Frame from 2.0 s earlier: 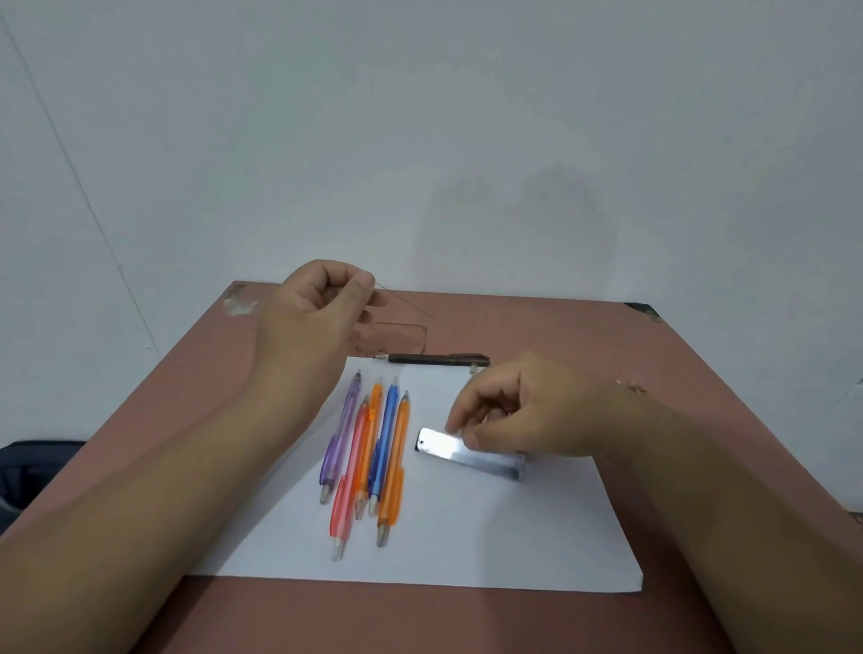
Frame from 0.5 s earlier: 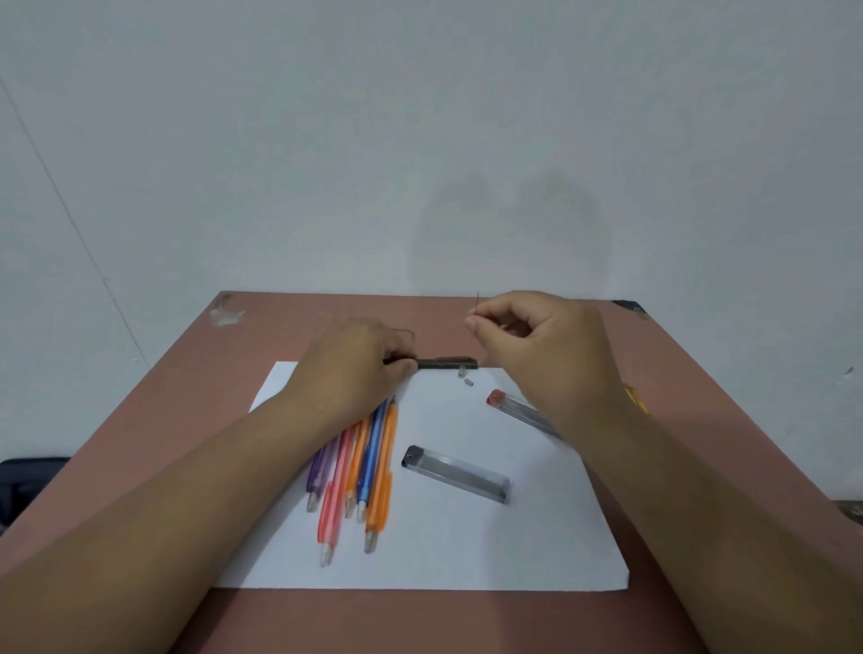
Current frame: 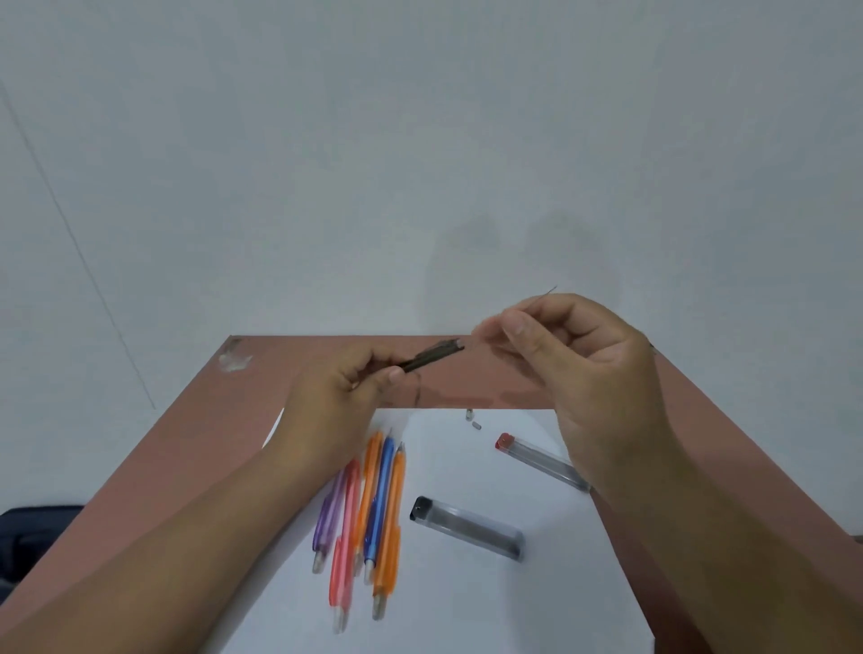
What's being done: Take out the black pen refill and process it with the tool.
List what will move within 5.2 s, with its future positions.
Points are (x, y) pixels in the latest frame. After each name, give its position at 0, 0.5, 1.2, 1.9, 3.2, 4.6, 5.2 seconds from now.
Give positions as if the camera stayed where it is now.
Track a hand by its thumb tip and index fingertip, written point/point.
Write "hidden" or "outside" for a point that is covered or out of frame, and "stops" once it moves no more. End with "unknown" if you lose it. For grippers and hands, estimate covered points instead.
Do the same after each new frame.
black mechanical pencil: (415, 361) (420, 370) (423, 370) (413, 360) (403, 367) (392, 360) (397, 360)
thin pencil lead: (531, 302) (522, 307) (496, 338) hidden hidden hidden hidden
small silver pencil cap: (469, 414) (469, 414) (469, 414) (469, 414) (469, 414) hidden (458, 356)
tiny pencil eraser: (476, 425) (476, 425) (476, 425) (476, 425) (461, 363) (446, 355) hidden
left hand: (395, 366)/(411, 366) (402, 377)/(426, 361) (407, 378)/(423, 355) (403, 370)/(421, 354) (380, 370)/(415, 353) (361, 363)/(394, 346) (368, 365)/(405, 347)
right hand: (513, 322)/(506, 324) (505, 340)/(496, 336) (479, 352)/(476, 342) (482, 387)/(473, 393) (484, 360)/(481, 372) (476, 370)/(464, 376) (471, 355)/(464, 354)

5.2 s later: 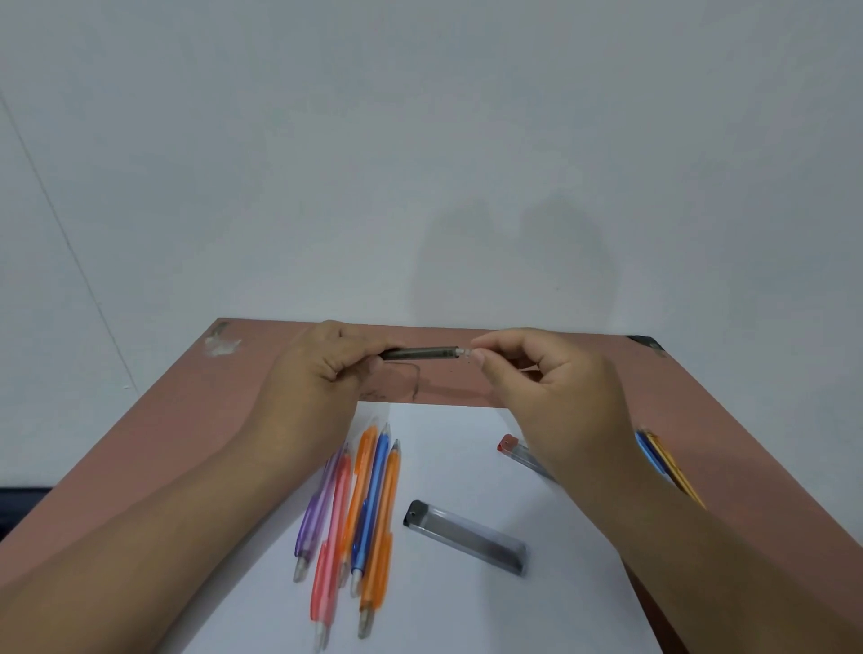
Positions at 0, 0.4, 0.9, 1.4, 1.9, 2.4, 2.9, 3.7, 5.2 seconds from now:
black mechanical pencil: (396, 353) (400, 355) (419, 363) (448, 374) (542, 396) (588, 395) (586, 398) (587, 398) (577, 380)
left hand: (365, 357)/(406, 339) (370, 358)/(410, 339) (377, 369)/(421, 343) (425, 389)/(455, 367) (468, 391)/(489, 417) (462, 379)/(523, 467) (468, 389)/(525, 474) (465, 399)/(526, 456) (487, 429)/(504, 445)
right hand: (478, 351)/(472, 350) (480, 350)/(474, 349) (491, 358)/(479, 358) (509, 326)/(487, 334) (590, 302)/(576, 340) (646, 307)/(639, 347) (639, 312)/(638, 352) (642, 315)/(640, 351) (639, 310)/(617, 342)

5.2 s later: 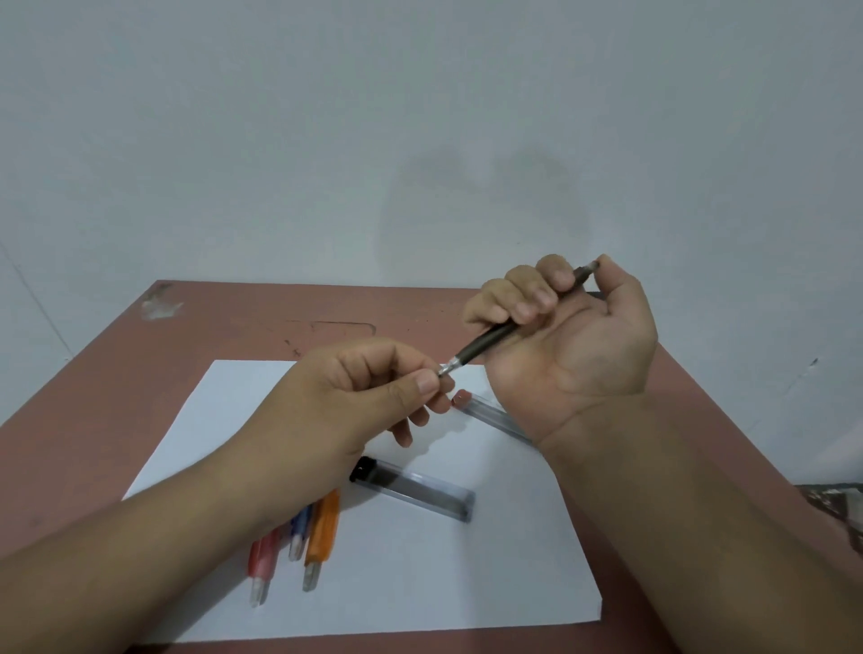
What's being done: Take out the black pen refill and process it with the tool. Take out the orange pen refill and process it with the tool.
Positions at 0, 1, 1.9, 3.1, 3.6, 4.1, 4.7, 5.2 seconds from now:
black mechanical pencil: (514, 322) (739, 367) (741, 479) hidden (597, 420) stops
orange mechanical pencil: (325, 514) (325, 514) (325, 514) (359, 387) (256, 277) (322, 321) (328, 348) (331, 344)
small clear pencil cap: (310, 577) (310, 577) (310, 577) hidden hidden (362, 322) (387, 353) (402, 372)
left hand: (430, 379)/(447, 395) (564, 422)/(587, 446) (401, 392)/(413, 404) (294, 353)/(331, 334) (299, 272)/(324, 268) (325, 340)/(359, 280) (332, 348)/(356, 314) (338, 353)/(364, 326)
right hand: (588, 255)/(563, 287) (624, 325)/(610, 311) (624, 385)/(630, 408) (418, 353)/(391, 365) (379, 330)/(368, 303) (371, 320)/(363, 312) (411, 364)/(388, 331) (384, 345)/(373, 339)

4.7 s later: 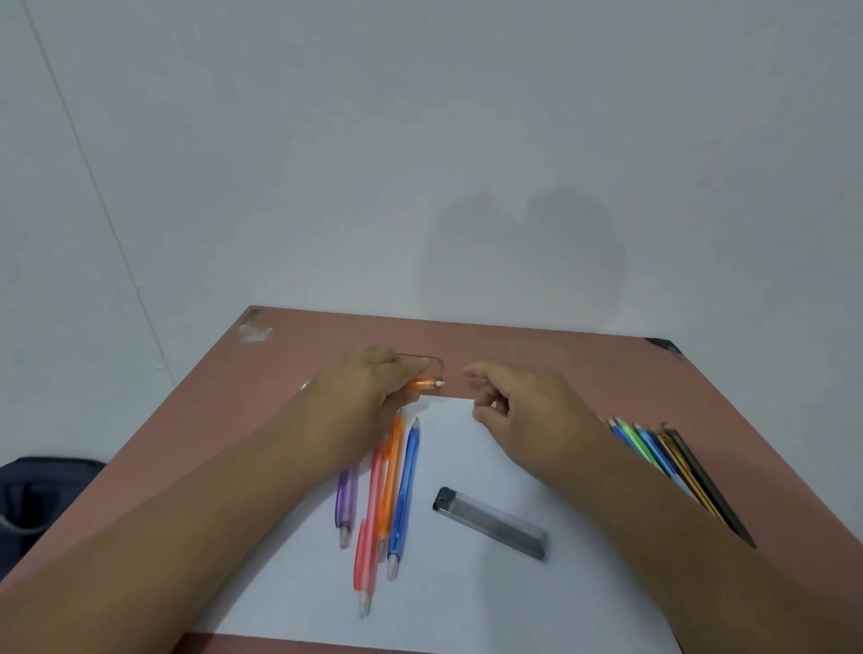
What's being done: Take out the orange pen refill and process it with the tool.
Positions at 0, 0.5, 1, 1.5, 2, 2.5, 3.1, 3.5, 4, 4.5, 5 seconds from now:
orange mechanical pencil: (415, 384) (423, 383) (429, 383) (425, 377) (425, 384) (439, 387) (447, 394) (481, 403) stops
clear lead case with black cap: (489, 523) (489, 523) (489, 523) (489, 523) (489, 523) (489, 523) (489, 523) (489, 523) (483, 439) (471, 422) (465, 422)
small clear pencil cap: (468, 393) (476, 410) stops
tiny pencil eraser: (441, 383) (453, 381) (459, 381) (478, 374) (485, 423) stops
left hand: (411, 382)/(433, 352) (419, 387)/(442, 364) (418, 388)/(441, 364) (417, 382)/(441, 360) (415, 391)/(438, 364) (440, 402)/(453, 372) (409, 381)/(426, 372) (412, 367)/(424, 365) (447, 396)/(457, 374) (449, 374)/(468, 367) (428, 360)/(454, 364)
right hand: (480, 402)/(460, 369) (463, 384)/(454, 378) (472, 385)/(466, 388) (494, 370)/(490, 384) (493, 410)/(499, 428) (467, 385)/(460, 380) (508, 385)/(498, 396) (468, 455)/(479, 434) (478, 446)/(489, 434) (465, 423)/(463, 400) (462, 426)/(455, 405)

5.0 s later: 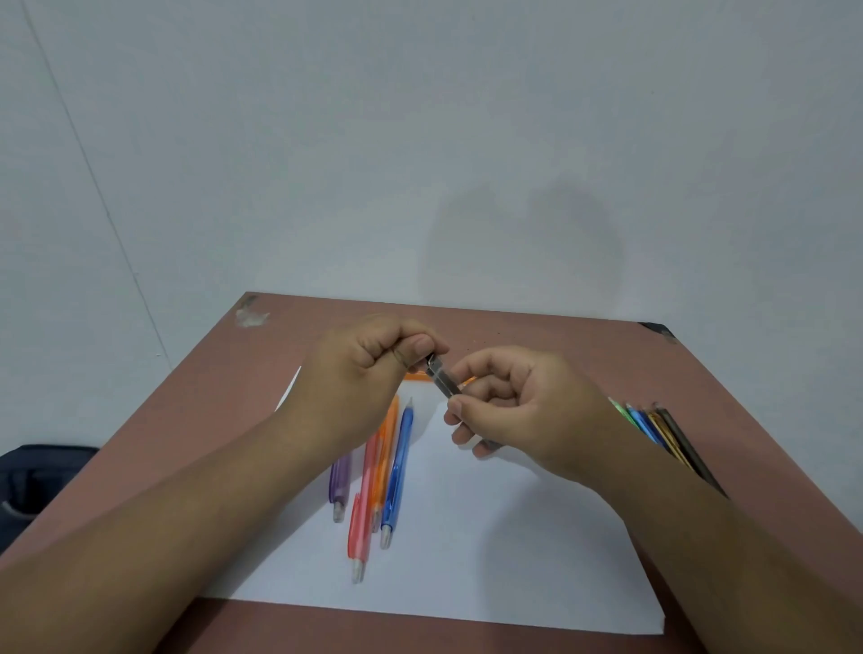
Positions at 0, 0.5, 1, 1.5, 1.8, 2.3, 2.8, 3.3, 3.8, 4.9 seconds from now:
clear lead case with black cap: (458, 401) (501, 355) (496, 358) (488, 363) (482, 354) (491, 348) (491, 346) (476, 360) (480, 355) (485, 353)
left hand: (421, 339)/(446, 341) (444, 352)/(461, 368) (442, 366)/(457, 376) (439, 348)/(459, 357) (444, 361)/(455, 367) (437, 355)/(457, 363) (429, 344)/(451, 365) (428, 341)/(453, 375) stops
right hand: (454, 403)/(448, 382) (509, 372)/(478, 344) (496, 370)/(469, 348) (509, 377)/(472, 351) (501, 364)/(465, 327) (492, 352)/(460, 310) (496, 348)/(464, 316) (496, 354)/(453, 325) (499, 350)/(458, 314) (502, 351)/(456, 314)

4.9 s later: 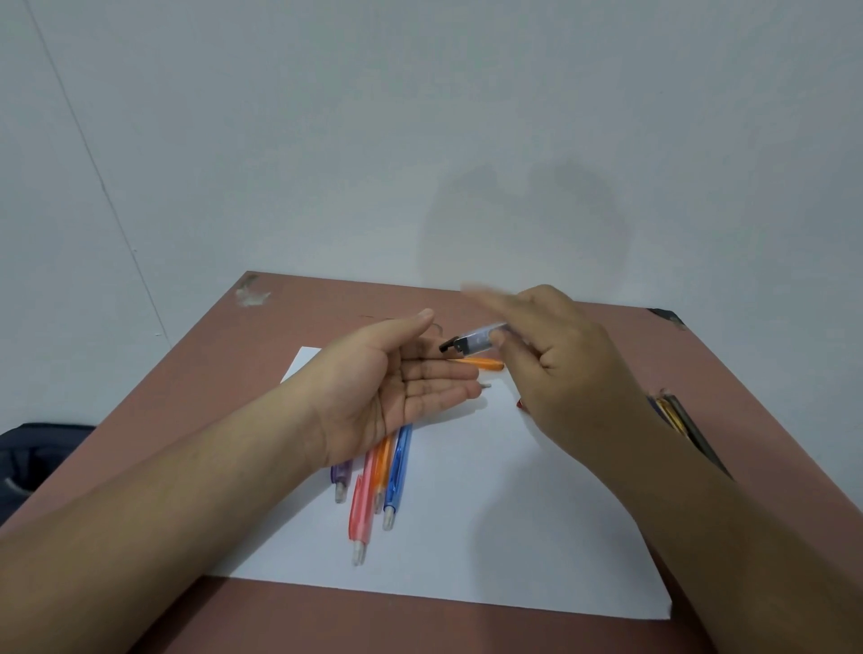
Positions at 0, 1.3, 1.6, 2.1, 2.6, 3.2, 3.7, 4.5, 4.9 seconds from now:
clear lead case with black cap: (492, 334) (504, 337) (509, 336) (509, 338) (527, 328) (540, 328) (543, 322) (507, 329) (504, 338)
thin pencil lead: hidden hidden hidden hidden (447, 343) (448, 332) (421, 328) stops
left hand: (431, 320)/(457, 360) (431, 319)/(459, 360) (423, 335)/(453, 349) (453, 348)/(455, 359) (431, 337)/(439, 348) (429, 318)/(436, 325) (400, 307)/(408, 320) (388, 299)/(397, 316) (392, 301)/(397, 316)
right hand: (509, 333)/(463, 293) (509, 335)/(464, 296) (516, 329)/(482, 272) (511, 328)/(485, 278) (526, 323)/(502, 278) (534, 324)/(513, 299) (539, 319)/(522, 302) (495, 331)/(485, 326) (484, 350)/(499, 273)

